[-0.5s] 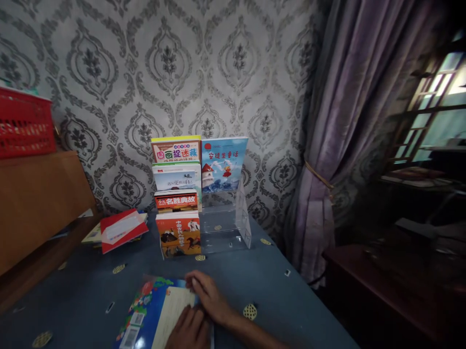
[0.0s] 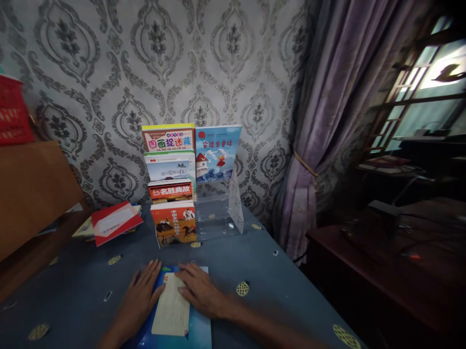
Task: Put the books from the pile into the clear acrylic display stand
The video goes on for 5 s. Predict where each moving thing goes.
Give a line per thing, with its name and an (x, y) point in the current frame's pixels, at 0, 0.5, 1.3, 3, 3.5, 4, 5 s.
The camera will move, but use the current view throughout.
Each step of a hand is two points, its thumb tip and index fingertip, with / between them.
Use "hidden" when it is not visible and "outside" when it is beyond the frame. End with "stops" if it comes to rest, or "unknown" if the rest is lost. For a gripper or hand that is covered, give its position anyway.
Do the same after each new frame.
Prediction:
blue picture book with a red carp: (170, 305) (172, 306) (172, 312) outside (146, 317) (146, 289) (179, 274)
left hand: (160, 285)/(162, 265) (144, 279)/(152, 264) (146, 283)/(152, 268) unknown
right hand: (179, 292)/(173, 277) (144, 324)/(151, 286) (187, 323)/(189, 284) (156, 338)/(183, 305) (168, 299)/(166, 267) (181, 307)/(176, 295) (205, 281)/(204, 293)

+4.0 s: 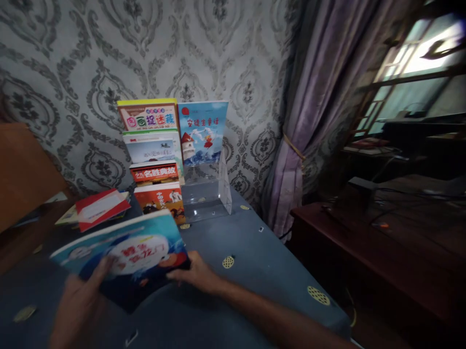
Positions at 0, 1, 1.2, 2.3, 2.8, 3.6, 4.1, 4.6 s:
blue picture book with a red carp: (131, 264) (165, 249) (170, 241) (200, 276) (199, 279) (200, 280) (198, 281) (200, 275)
left hand: (115, 253)/(115, 240) (145, 239)/(151, 230) (168, 270)/(169, 250) (166, 277)/(158, 291) (166, 265)/(171, 248) (175, 259)/(176, 252) (205, 244)/(209, 234) (232, 310)/(245, 299)
right hand: (167, 278)/(163, 268) (191, 254)/(192, 265) (194, 250)/(194, 261) (204, 256)/(210, 255) (153, 268)/(157, 243) (203, 225)/(195, 221) (206, 221)/(197, 218) (205, 220)/(196, 218)

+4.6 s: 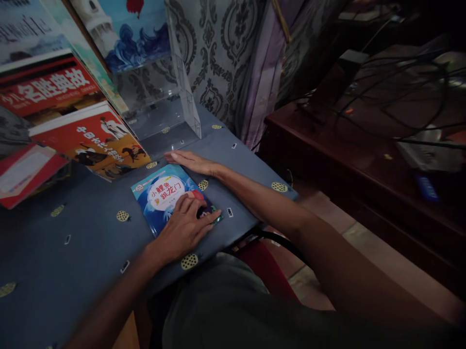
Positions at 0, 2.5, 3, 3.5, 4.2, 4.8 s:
blue picture book with a red carp: (175, 207) (175, 203) (175, 201) (182, 201) stops
left hand: (209, 222)/(220, 210) (150, 185)/(154, 187) (142, 183)/(148, 180) (148, 186)/(154, 185) (147, 191)/(148, 180) (129, 183)/(125, 181)

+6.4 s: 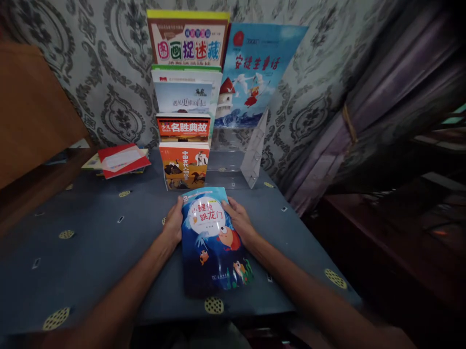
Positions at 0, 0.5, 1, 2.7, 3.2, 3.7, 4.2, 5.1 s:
blue picture book with a red carp: (211, 238) (208, 236) (210, 235) (215, 232) (202, 235) (200, 237) (202, 236) (205, 254)
left hand: (183, 196)/(190, 200) (184, 196)/(179, 191) (216, 223)/(223, 217) (243, 275)/(230, 228) (219, 271)/(219, 243) (196, 252)/(193, 240) (197, 244)/(190, 250) (182, 239)/(184, 232)
right hand: (220, 201)/(217, 198) (221, 200)/(217, 200) (223, 195)/(222, 203) (217, 213)/(208, 197) (213, 215)/(206, 201) (213, 217)/(207, 200) (214, 221)/(206, 202) (224, 220)/(219, 208)

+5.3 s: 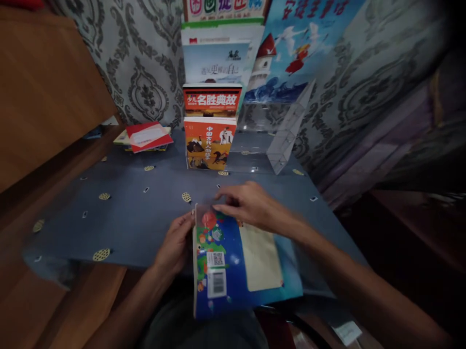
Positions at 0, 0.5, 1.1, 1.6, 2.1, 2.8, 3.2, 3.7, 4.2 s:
blue picture book with a red carp: (242, 260) (222, 247) (219, 242) stops
left hand: (203, 213)/(206, 216) (190, 213)/(190, 214) (179, 217)/(183, 210) (183, 218)/(188, 214) (183, 214)/(185, 217) (184, 214)/(185, 218) (181, 224)/(186, 221) (183, 214)/(186, 216) (184, 209)/(185, 215)
right hand: (214, 207)/(214, 205) (192, 215)/(183, 215) (202, 221)/(191, 218) (202, 223)/(193, 221) (203, 223)/(193, 219) (203, 222)/(193, 215) (198, 221)/(188, 219) (198, 222)/(189, 218) (200, 220)/(191, 218)

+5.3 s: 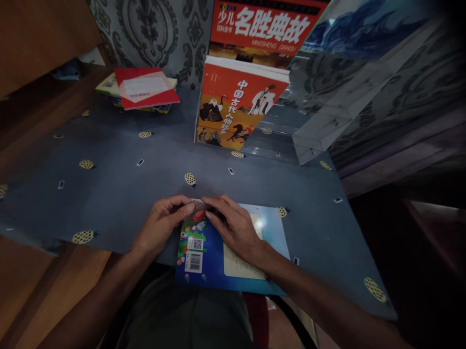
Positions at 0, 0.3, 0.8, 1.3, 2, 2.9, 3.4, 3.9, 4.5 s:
blue picture book with a red carp: (232, 243) (231, 243) (234, 244) (233, 245) (248, 225) (240, 221) (246, 222) (255, 228) (230, 224)
left hand: (200, 205)/(197, 214) (200, 200)/(195, 212) (192, 197)/(185, 209) (187, 198)/(189, 202) (190, 224)/(195, 225) (179, 224)/(191, 222) (198, 209)/(210, 212) unknown
right hand: (209, 211)/(199, 201) (209, 212)/(198, 202) (206, 214)/(195, 208) (223, 291)/(212, 259) (215, 262)/(202, 239) (199, 240)/(187, 224) (201, 235)/(192, 231) (208, 255)/(201, 246) (275, 298)/(249, 292)

